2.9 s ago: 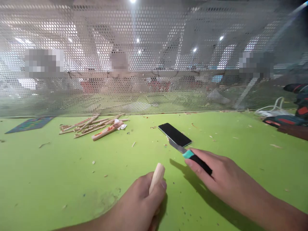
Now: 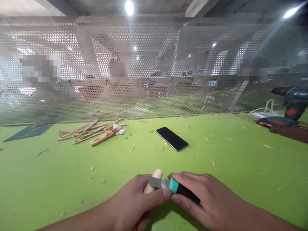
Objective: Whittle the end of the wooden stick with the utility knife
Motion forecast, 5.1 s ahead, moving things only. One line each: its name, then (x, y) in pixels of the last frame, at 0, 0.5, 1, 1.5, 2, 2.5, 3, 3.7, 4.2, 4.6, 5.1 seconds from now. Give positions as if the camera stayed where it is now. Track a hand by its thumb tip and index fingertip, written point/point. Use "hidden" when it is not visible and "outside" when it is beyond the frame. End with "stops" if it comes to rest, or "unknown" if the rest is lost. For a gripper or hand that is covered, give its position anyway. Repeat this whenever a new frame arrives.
thick pale wooden stick: (150, 189) (155, 182) (148, 186) (153, 183) (149, 187) (149, 188) (151, 179) (151, 191) (153, 184) (153, 183) (151, 192)
black and teal utility knife: (175, 186) (183, 163) (175, 187) (176, 172) (175, 185) (173, 186) (179, 173) (174, 187) (173, 168) (177, 171) (173, 188)
left hand: (175, 190)/(162, 200) (173, 182)/(157, 196) (176, 200)/(160, 201) (174, 185)/(155, 201) (174, 190)/(158, 201) (178, 192)/(155, 205) (169, 177)/(155, 196) (177, 194)/(159, 215) (172, 180)/(160, 208) (169, 180)/(166, 197) (173, 189)/(163, 194)
right hand: (172, 196)/(173, 194) (180, 168)/(178, 167) (171, 197)/(173, 194) (174, 180)/(173, 181) (173, 194)/(171, 189) (171, 195)/(170, 189) (177, 177)/(174, 172) (172, 198)/(169, 191) (170, 174)/(171, 177) (173, 178)/(175, 180) (169, 198)/(174, 198)

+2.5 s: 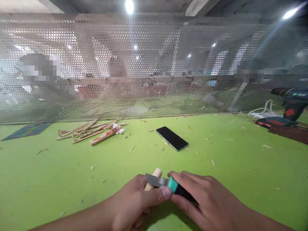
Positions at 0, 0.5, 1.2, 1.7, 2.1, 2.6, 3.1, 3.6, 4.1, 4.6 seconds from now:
thick pale wooden stick: (149, 187) (151, 178) (151, 191) (153, 183) (153, 182) (151, 192) (153, 185) (153, 178) (149, 183) (154, 178)
black and teal utility knife: (173, 185) (179, 172) (174, 187) (173, 168) (177, 171) (173, 187) (177, 163) (171, 188) (171, 179) (170, 189)
left hand: (178, 192)/(155, 205) (169, 176)/(155, 196) (177, 193)/(159, 215) (172, 180)/(160, 207) (169, 179)/(165, 197) (173, 188)/(163, 193) (171, 183)/(161, 196) (178, 201)/(165, 196) (172, 182)/(164, 191) (179, 199)/(163, 195)
right hand: (171, 195)/(169, 189) (177, 176)/(174, 171) (172, 197)/(169, 190) (170, 174)/(171, 177) (173, 178)/(175, 179) (169, 197)/(174, 197) (173, 170)/(170, 167) (168, 200)/(166, 192) (167, 190)/(162, 176) (167, 202)/(165, 194)

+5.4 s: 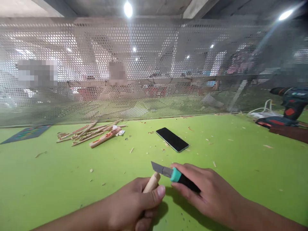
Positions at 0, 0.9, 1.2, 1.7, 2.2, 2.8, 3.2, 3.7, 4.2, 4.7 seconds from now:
thick pale wooden stick: (151, 185) (150, 192) (153, 182) (151, 185) (152, 182) (153, 187) (154, 183) (152, 183) (150, 189) (158, 194)
black and teal utility knife: (177, 175) (172, 188) (170, 191) (179, 168) (170, 191) (178, 170) (171, 192) (180, 159) (173, 184) (178, 161)
left hand: (171, 188)/(163, 198) (176, 198)/(158, 201) (179, 206)/(161, 203) (173, 189)/(157, 196) (179, 206)/(164, 202) (172, 190)/(160, 209) (177, 204)/(156, 217) (170, 181)/(161, 207) (174, 189)/(159, 206) (177, 194)/(159, 211)
right hand: (175, 182)/(169, 171) (169, 198)/(169, 195) (170, 203)/(170, 200) (176, 176)/(174, 170) (169, 202)/(172, 201) (173, 175)/(179, 182) (170, 205)/(174, 203) (175, 164)/(180, 171) (169, 194)/(176, 195) (173, 167)/(179, 178)

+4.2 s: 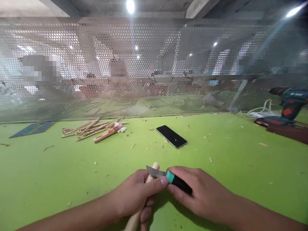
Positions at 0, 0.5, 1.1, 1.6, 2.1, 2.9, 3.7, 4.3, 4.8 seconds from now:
thick pale wooden stick: (150, 180) (156, 185) (151, 182) (153, 184) (152, 185) (152, 184) (153, 189) (155, 183) (153, 186)
black and teal utility knife: (171, 177) (176, 157) (177, 166) (174, 178) (176, 183) (173, 180) (176, 184) (175, 166) (177, 180)
left hand: (171, 180)/(158, 195) (174, 184)/(158, 199) (171, 190)/(165, 196) (174, 183)/(163, 199) (172, 182)/(163, 201) (172, 176)/(162, 202) (176, 185)/(168, 200) (173, 177)/(162, 201) (176, 186)/(165, 202)
right hand: (167, 185)/(173, 187) (171, 161)/(177, 172) (171, 169)/(175, 173) (167, 187)/(180, 194) (169, 191)/(177, 197) (167, 183)/(173, 190) (171, 196)/(178, 195) (170, 173)/(174, 176) (173, 195)/(179, 191)

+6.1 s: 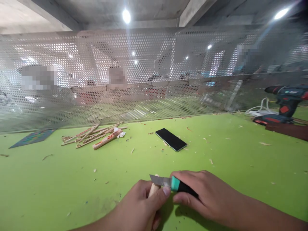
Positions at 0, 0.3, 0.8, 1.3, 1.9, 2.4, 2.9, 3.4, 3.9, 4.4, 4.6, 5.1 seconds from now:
thick pale wooden stick: (153, 191) (155, 188) (156, 188) (149, 204) (154, 202) (156, 204) stops
black and teal utility knife: (176, 184) (175, 179) (176, 179) (179, 177) (180, 179) (181, 186) stops
left hand: (174, 185)/(164, 209) (173, 182)/(167, 207) (173, 187)/(161, 218) (146, 162)/(158, 183) (151, 159)/(153, 157) (149, 161)/(157, 164) (148, 163)/(158, 167) (149, 170)/(157, 169) (148, 169)/(155, 172) (148, 160)/(154, 175) (149, 165)/(156, 174) (150, 171)/(158, 171)
right hand: (171, 197)/(179, 195) (170, 189)/(176, 189) (170, 188)/(180, 191) (175, 183)/(173, 176) (180, 187)/(177, 181) (180, 194)/(188, 198) (180, 196)/(187, 198) (178, 194)/(185, 197) (179, 196)/(187, 199) stops

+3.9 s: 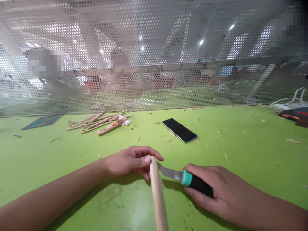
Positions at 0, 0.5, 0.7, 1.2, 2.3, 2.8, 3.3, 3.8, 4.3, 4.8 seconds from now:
thick pale wooden stick: (158, 194) (158, 195) (158, 195) (160, 196) (164, 192) (150, 190) (153, 173) stops
black and teal utility knife: (188, 179) (187, 179) (187, 179) (188, 179) (187, 175) (186, 165) (174, 163) (176, 169) stops
left hand: (154, 159)/(161, 162) (154, 150)/(159, 165) (155, 155)/(162, 164) (156, 161)/(164, 161) (169, 180)/(167, 176) (169, 171)/(167, 166) (179, 176)/(164, 183) (176, 172)/(164, 183) (175, 172)/(162, 188) (177, 178)/(161, 193)
right hand: (185, 188)/(193, 191) (186, 187)/(194, 191) (186, 187)/(193, 191) (186, 188)/(194, 191) (182, 184)/(192, 188) (181, 174)/(188, 178) (167, 173)/(181, 172) (168, 183)/(182, 178) (168, 179)/(182, 176) (170, 182)/(184, 178)

